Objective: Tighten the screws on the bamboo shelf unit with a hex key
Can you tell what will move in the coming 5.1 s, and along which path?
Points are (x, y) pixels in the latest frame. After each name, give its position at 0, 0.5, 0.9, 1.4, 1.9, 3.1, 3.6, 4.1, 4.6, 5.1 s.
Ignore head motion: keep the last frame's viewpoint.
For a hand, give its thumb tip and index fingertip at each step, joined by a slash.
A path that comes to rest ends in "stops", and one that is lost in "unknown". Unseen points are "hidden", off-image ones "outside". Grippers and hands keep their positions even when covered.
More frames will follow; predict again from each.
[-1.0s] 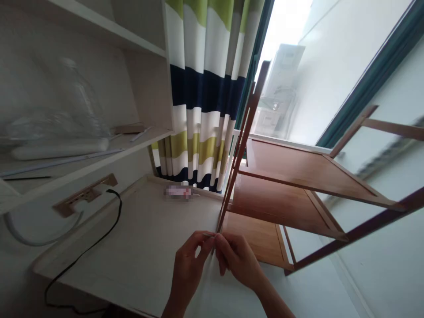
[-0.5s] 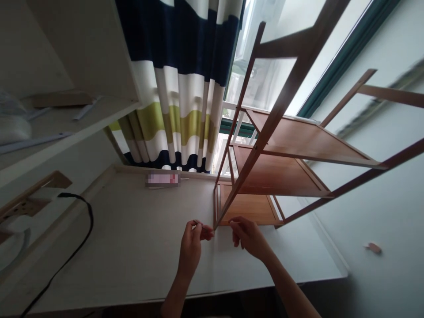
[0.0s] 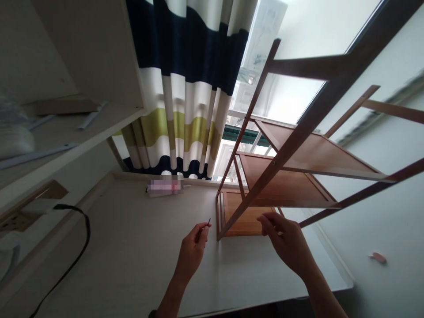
small metal hex key: (209, 223) (229, 194) (247, 181) (242, 131) (238, 117) (241, 115) (241, 114) (243, 113) (237, 118) (239, 113)
left hand: (208, 229)/(210, 226) (228, 200)/(231, 200) (248, 185)/(251, 182) (241, 133)/(241, 134) (236, 117)/(235, 119) (239, 114)/(238, 115) (242, 111)/(241, 115) (239, 112)/(243, 114) (232, 113)/(233, 122) (236, 114)/(234, 112)
right hand: (262, 222)/(260, 227) (285, 191)/(280, 194) (297, 167)/(291, 171) (278, 138)/(275, 140) (247, 124)/(252, 119) (243, 120)/(255, 129) (243, 120)/(254, 128) (244, 119)/(254, 127) (249, 99)/(250, 125) (248, 100)/(250, 127)

